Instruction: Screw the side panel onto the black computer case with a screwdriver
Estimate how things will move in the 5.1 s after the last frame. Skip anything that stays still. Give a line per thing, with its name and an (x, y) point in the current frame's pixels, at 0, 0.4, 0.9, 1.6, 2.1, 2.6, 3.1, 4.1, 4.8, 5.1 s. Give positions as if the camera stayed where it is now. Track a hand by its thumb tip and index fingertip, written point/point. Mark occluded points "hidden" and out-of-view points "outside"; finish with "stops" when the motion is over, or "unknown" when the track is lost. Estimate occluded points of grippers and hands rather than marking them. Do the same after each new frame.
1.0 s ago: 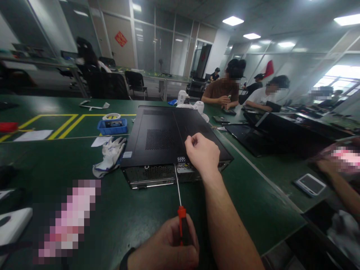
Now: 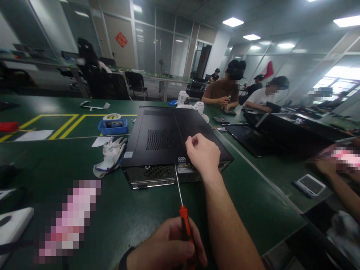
orange and black screwdriver: (183, 212) (179, 212) (180, 213) (187, 213) (186, 217) (173, 224) stops
small screw: hidden hidden hidden hidden (205, 186) (174, 185) hidden hidden hidden hidden
left hand: (196, 248)/(198, 245) (200, 254)/(189, 244) (205, 255)/(189, 245) (189, 240)/(191, 233) (184, 230)/(182, 225) (171, 230)/(171, 226) stops
right hand: (190, 138)/(192, 145) (191, 138)/(192, 145) (191, 138)/(192, 145) (199, 138)/(199, 146) (209, 181)/(204, 185) (178, 181)/(173, 186) (176, 160)/(170, 168) (173, 164)/(172, 170) stops

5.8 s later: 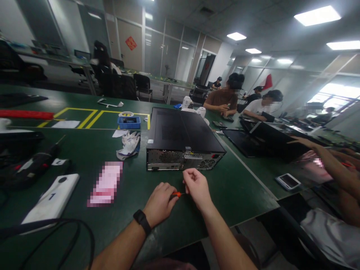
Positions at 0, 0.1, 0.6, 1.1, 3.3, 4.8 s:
black computer case: (182, 140) (182, 140) (182, 140) (182, 140) (191, 148) (233, 145)
left hand: (177, 197)/(177, 196) (177, 197)/(177, 196) (177, 196)/(177, 196) (177, 196)/(177, 196) (170, 149)/(164, 141) (223, 145)/(215, 134)
right hand: (184, 172)/(184, 175) (186, 182)/(185, 184) (185, 196)/(181, 194) (187, 195)/(184, 191) (235, 156)/(228, 157) (268, 153)/(271, 149)

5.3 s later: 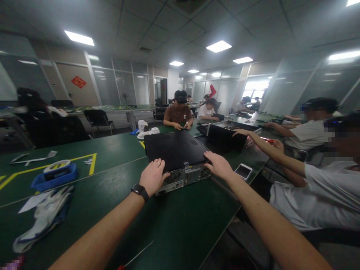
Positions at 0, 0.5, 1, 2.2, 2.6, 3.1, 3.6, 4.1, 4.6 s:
black computer case: (178, 158) (177, 158) (178, 160) (164, 169) (141, 179) (106, 194) (105, 193) (105, 190) (105, 190)
left hand: (168, 173)/(166, 163) (168, 173)/(167, 166) (167, 174)/(168, 168) (129, 175)/(134, 171) (92, 203)/(99, 192) (32, 236)/(45, 219) (35, 237)/(39, 222) (38, 228)/(41, 222) (37, 228)/(40, 220)
right hand: (205, 164)/(204, 154) (205, 163)/(203, 155) (208, 164)/(205, 156) (201, 171)/(202, 169) (184, 175)/(184, 170) (159, 180)/(160, 174) (155, 186)/(157, 177) (155, 179)/(160, 175) (157, 179)/(161, 174)

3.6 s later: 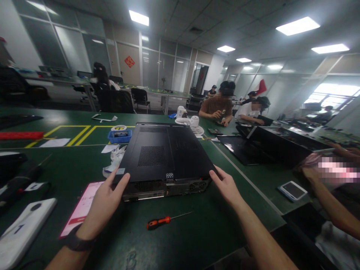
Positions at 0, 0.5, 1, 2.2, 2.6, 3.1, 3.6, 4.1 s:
black computer case: (168, 161) (166, 159) (166, 159) (169, 153) (170, 152) (172, 153) (178, 152) (172, 152)
right hand: (210, 170)/(206, 163) (207, 165)/(206, 163) (208, 166)/(206, 162) (211, 159)/(207, 160) (212, 158)/(207, 159) (216, 157)/(211, 159) (221, 158)/(215, 161) (211, 161)/(208, 159)

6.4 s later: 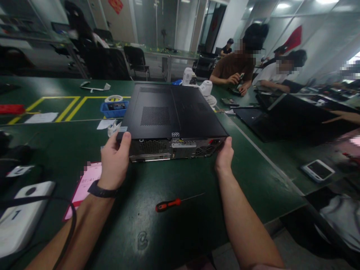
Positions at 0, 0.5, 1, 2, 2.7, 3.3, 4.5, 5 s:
orange and black screwdriver: (178, 202) (178, 202) (178, 202) (179, 201) (179, 200) (182, 182) (176, 182) (186, 182)
left hand: (129, 134)/(129, 129) (129, 134)/(128, 129) (133, 139)/(110, 126) (183, 208)/(180, 203) (180, 202)/(180, 205) (189, 184)/(185, 186) (156, 145)/(156, 146) (152, 143)/(154, 145)

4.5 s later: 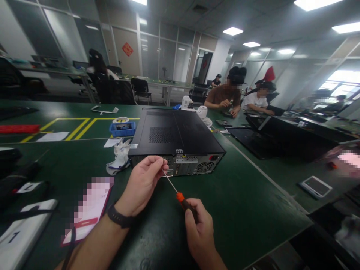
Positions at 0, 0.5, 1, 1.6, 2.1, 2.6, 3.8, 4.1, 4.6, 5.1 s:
orange and black screwdriver: (181, 197) (190, 197) (190, 196) (190, 196) (191, 196) (191, 195) (189, 192) (188, 191) (186, 190) (189, 185)
small screw: hidden (164, 163) (165, 163) (168, 167) (168, 164) (169, 163) (175, 157) stops
left hand: (165, 159)/(164, 161) (161, 158)/(161, 159) (164, 159)/(166, 162) (168, 161)/(169, 162) (169, 159)/(169, 160) (168, 158)/(169, 159) (173, 159)/(177, 158) (173, 159)/(177, 158) (174, 160)/(179, 160) (159, 150)/(158, 147)
right hand: (188, 208)/(183, 208) (199, 210)/(198, 199) (199, 210)/(197, 199) (197, 211)/(197, 200) (199, 212)/(199, 200) (198, 211)/(198, 199) (193, 209)/(196, 198) (191, 208)/(193, 197) (188, 207)/(189, 196) (192, 202)/(193, 191)

